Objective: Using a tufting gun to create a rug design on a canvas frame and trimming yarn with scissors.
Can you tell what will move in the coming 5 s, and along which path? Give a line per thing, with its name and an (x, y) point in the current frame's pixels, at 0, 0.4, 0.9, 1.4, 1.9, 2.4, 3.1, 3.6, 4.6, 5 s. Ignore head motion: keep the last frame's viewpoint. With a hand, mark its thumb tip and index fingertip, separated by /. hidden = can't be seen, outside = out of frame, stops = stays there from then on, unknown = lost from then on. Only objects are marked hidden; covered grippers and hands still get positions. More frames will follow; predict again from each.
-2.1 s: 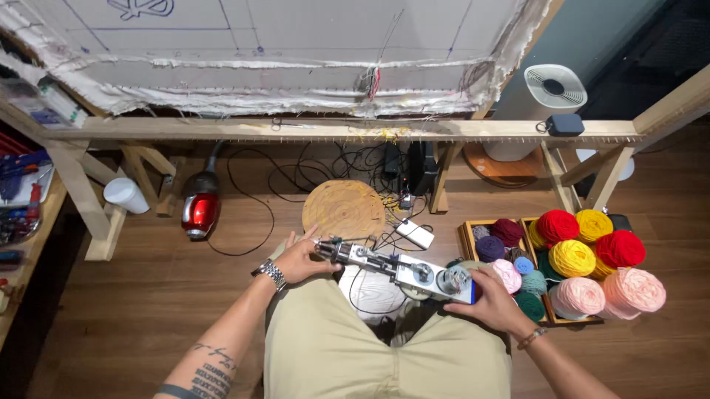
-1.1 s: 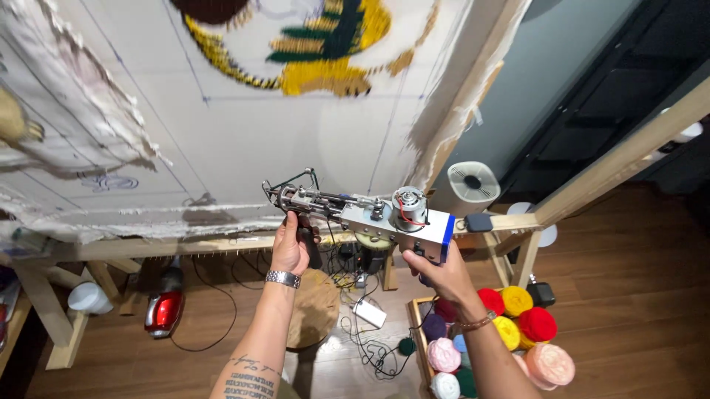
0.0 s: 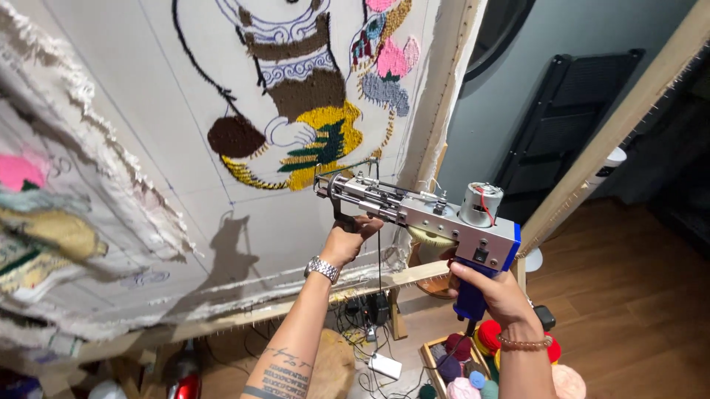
silver and blue tufting gun: (433, 218) (417, 206) (411, 210) (439, 166) (433, 126) (428, 124) (399, 118) (386, 115) (390, 105) (393, 98)
left hand: (380, 224)/(376, 222) (370, 197)/(371, 207) (376, 208)/(377, 218) (385, 170)/(391, 162) (390, 131)/(391, 123) (387, 133)/(388, 123) (379, 125)/(378, 121) (369, 119)/(367, 114) (368, 106)/(369, 102) (362, 103)/(366, 93)
right hand: (449, 267)/(454, 276) (418, 253)/(423, 256) (427, 270)/(425, 255) (432, 204)/(437, 216) (424, 168)/(429, 179) (413, 165)/(417, 170) (376, 158)/(380, 162) (362, 152)/(356, 165) (367, 138)/(364, 154) (372, 135)/(369, 142)

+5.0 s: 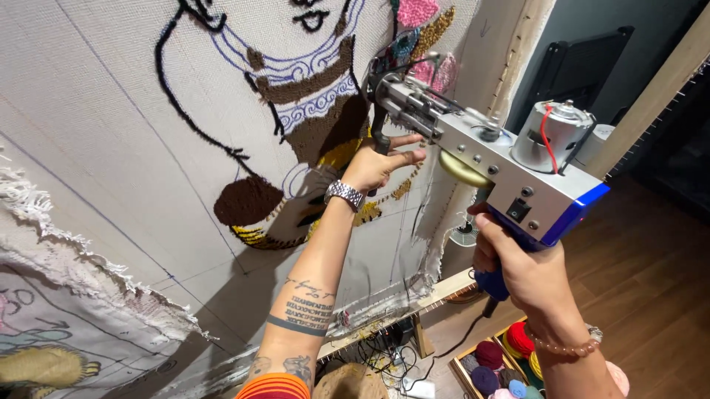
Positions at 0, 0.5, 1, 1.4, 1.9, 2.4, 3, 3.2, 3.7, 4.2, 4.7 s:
silver and blue tufting gun: (479, 153) (479, 149) (502, 160) (561, 180) (624, 176) (569, 187) (547, 184) (534, 175) (483, 164) (484, 153) (492, 146)
left hand: (423, 156)/(417, 137) (425, 152)/(416, 135) (431, 166)/(434, 142) (452, 189)/(464, 179) (493, 180)/(492, 179) (474, 200)/(472, 203) (465, 198)/(456, 201) (458, 191)/(453, 190) (439, 160)/(431, 156) (437, 153)/(427, 142) (435, 152)/(429, 138)
right hand: (477, 217)/(474, 226) (476, 210)/(479, 237) (499, 233)/(509, 234) (564, 261)/(552, 251) (617, 265)/(576, 253) (585, 268)/(594, 252) (561, 261)/(554, 251) (550, 253)/(567, 251) (496, 235)/(500, 253) (492, 223)/(493, 235) (495, 219)/(501, 237)

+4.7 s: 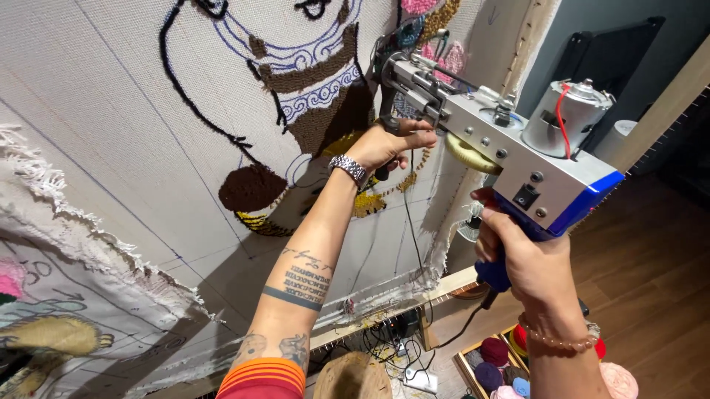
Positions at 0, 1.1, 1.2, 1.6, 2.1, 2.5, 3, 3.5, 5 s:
silver and blue tufting gun: (488, 135) (620, 187) (618, 190) (616, 193) (617, 199) (594, 197) (567, 187) (535, 183) (549, 190)
left hand: (433, 141)/(429, 127) (462, 162)/(441, 141) (423, 128)/(402, 116) (398, 102)/(386, 88) (390, 108)/(390, 100) (408, 122)/(399, 109) (451, 182)/(449, 161) (466, 180)/(463, 180) (472, 186)/(470, 180)
right hand: (485, 209)/(489, 227) (613, 273)/(617, 291) (610, 274)/(624, 279) (609, 279)/(614, 275) (611, 285)/(625, 294) (596, 281)/(604, 277) (581, 272)/(579, 255) (556, 264)/(564, 257) (569, 272)/(575, 265)

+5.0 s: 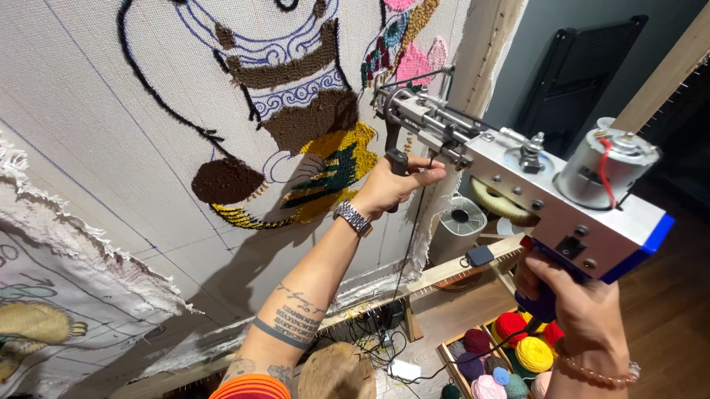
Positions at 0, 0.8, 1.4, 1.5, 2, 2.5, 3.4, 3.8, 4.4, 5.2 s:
silver and blue tufting gun: (515, 180) (492, 165) (446, 147) (443, 147) (442, 138) (445, 128) (489, 132) (556, 140) (589, 166) (611, 180)
left hand: (442, 175)/(442, 169) (429, 167)/(427, 161) (406, 143)/(400, 139) (402, 143)/(395, 138) (392, 134)/(388, 134) (396, 125)/(393, 126) (403, 142)/(422, 126) (443, 161)/(450, 159) (458, 166)/(457, 164) (363, 86)/(363, 81)
right hand: (530, 259)/(537, 252) (508, 242)/(504, 233) (442, 217)/(441, 227) (436, 217)/(433, 223) (424, 207)/(419, 211) (432, 198)/(426, 192) (494, 208)/(484, 182) (565, 230)/(576, 249) (582, 250)/(554, 214) (597, 267)/(599, 264)

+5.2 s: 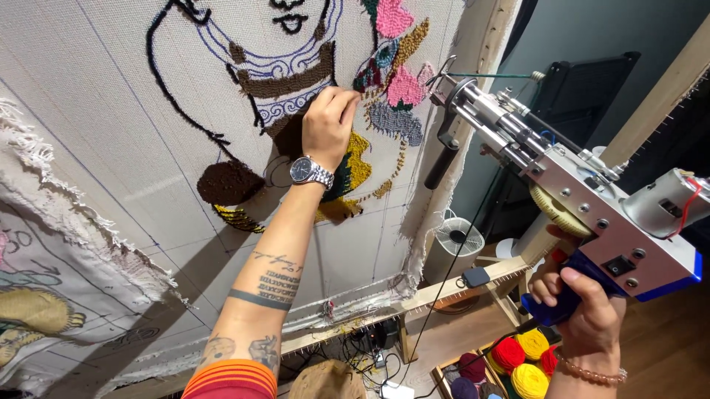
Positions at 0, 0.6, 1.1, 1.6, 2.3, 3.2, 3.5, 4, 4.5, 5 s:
silver and blue tufting gun: (577, 191) (558, 198) (556, 199) (556, 204) (548, 208) (504, 176) (502, 171) (485, 162) (452, 150) (436, 138)
left hand: (357, 100)/(357, 96) (360, 107)/(357, 90) (362, 114)/(353, 107) (352, 113)/(350, 115) (350, 107)/(348, 103) (434, 177)/(436, 176) (432, 183)/(422, 188) (423, 177)/(416, 179) (417, 158)/(413, 150) (402, 144)/(397, 137)
right hand: (566, 271)/(567, 268) (555, 275)/(548, 298) (554, 277)/(553, 304) (554, 283)/(550, 310) (548, 285)/(547, 313) (521, 253)/(520, 241) (518, 245)/(520, 231) (501, 233)/(508, 230) (460, 217)/(459, 222) (442, 200)/(435, 203)

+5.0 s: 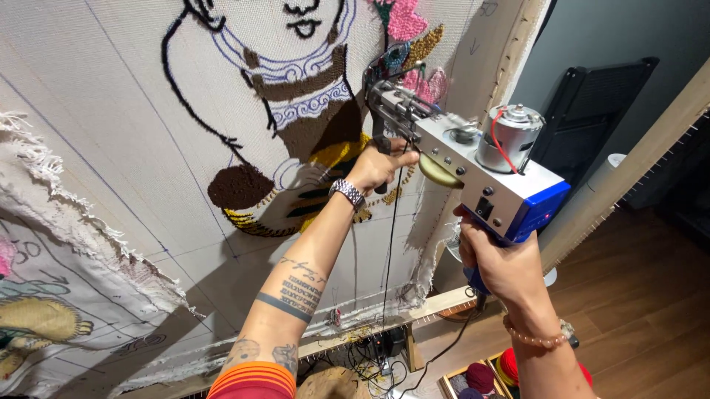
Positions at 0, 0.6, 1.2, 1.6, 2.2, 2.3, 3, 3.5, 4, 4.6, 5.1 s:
silver and blue tufting gun: (455, 153) (463, 153) (449, 160) (453, 160) (548, 197) (559, 198) (589, 222) (586, 229) (579, 232) (566, 266) (529, 281)
left hand: (416, 157)/(411, 149) (420, 159)/(412, 144) (397, 161)/(392, 153) (397, 161)/(399, 147) (451, 184)/(459, 188) (458, 185)/(467, 186) (427, 158)/(424, 132) (371, 90)/(371, 82) (445, 205)/(426, 165) (442, 302)/(447, 272) (436, 316)/(436, 313)
right hand: (463, 222)/(455, 225) (468, 225)/(463, 230) (427, 239)/(420, 223) (431, 239)/(425, 241) (538, 293)/(541, 330) (548, 297)/(548, 330) (589, 305)/(589, 339) (584, 311)/(584, 340) (594, 316)/(599, 313) (630, 329)/(628, 316) (584, 318)/(574, 317)

